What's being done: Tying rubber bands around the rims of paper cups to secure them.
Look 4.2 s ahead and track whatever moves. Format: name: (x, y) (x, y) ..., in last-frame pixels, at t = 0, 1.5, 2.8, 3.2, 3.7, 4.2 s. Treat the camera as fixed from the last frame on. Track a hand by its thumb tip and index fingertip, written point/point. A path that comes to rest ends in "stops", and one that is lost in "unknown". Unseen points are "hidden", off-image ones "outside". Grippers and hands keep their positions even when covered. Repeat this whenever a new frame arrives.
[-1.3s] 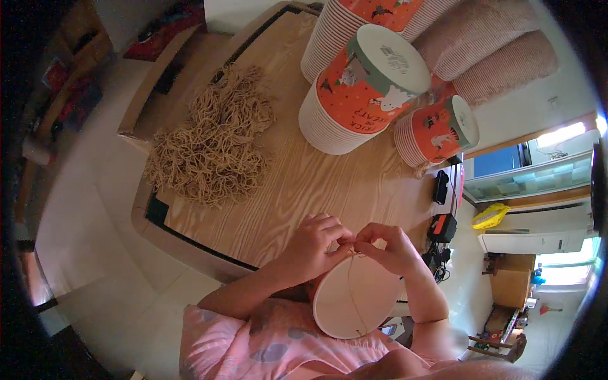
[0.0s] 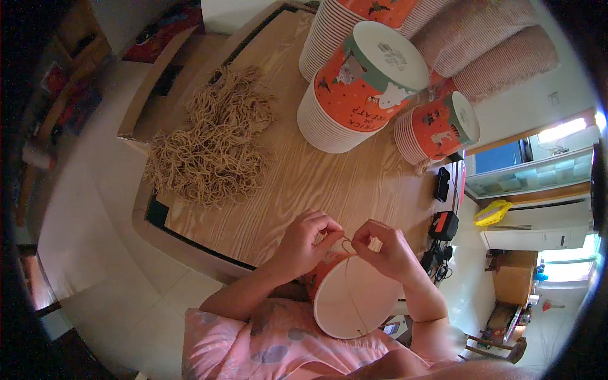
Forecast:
piece of tan twine: (346, 270) (359, 270) (356, 253) (345, 270) (350, 264) (347, 269)
left hand: (340, 236)/(336, 233) (347, 242)/(345, 222) (335, 232)/(339, 232) (352, 243)/(348, 245) (347, 233)/(344, 231) (341, 231)/(341, 229)
right hand: (356, 245)/(358, 241) (355, 240)/(357, 234) (365, 260)/(366, 252) (360, 268)/(363, 261) (355, 234)/(352, 247) (352, 245)/(351, 251)

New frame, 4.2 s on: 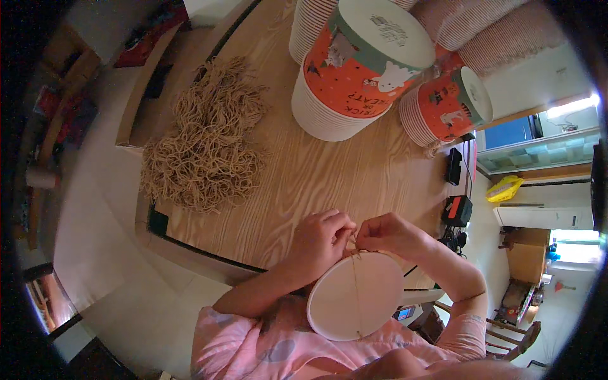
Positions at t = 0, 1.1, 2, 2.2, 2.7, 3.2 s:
piece of tan twine: (354, 268) (334, 267) (329, 277) (331, 276) (335, 276) (345, 269)
left hand: (347, 228)/(346, 226) (335, 228)/(331, 225) (349, 242)/(347, 238) (352, 241)/(349, 239) (353, 243)/(349, 239) (334, 244)/(333, 218)
right hand: (359, 242)/(358, 248) (357, 245)/(357, 249) (358, 249)/(354, 246) (362, 251)/(358, 251) (367, 260)/(363, 259) (348, 309)/(342, 278)

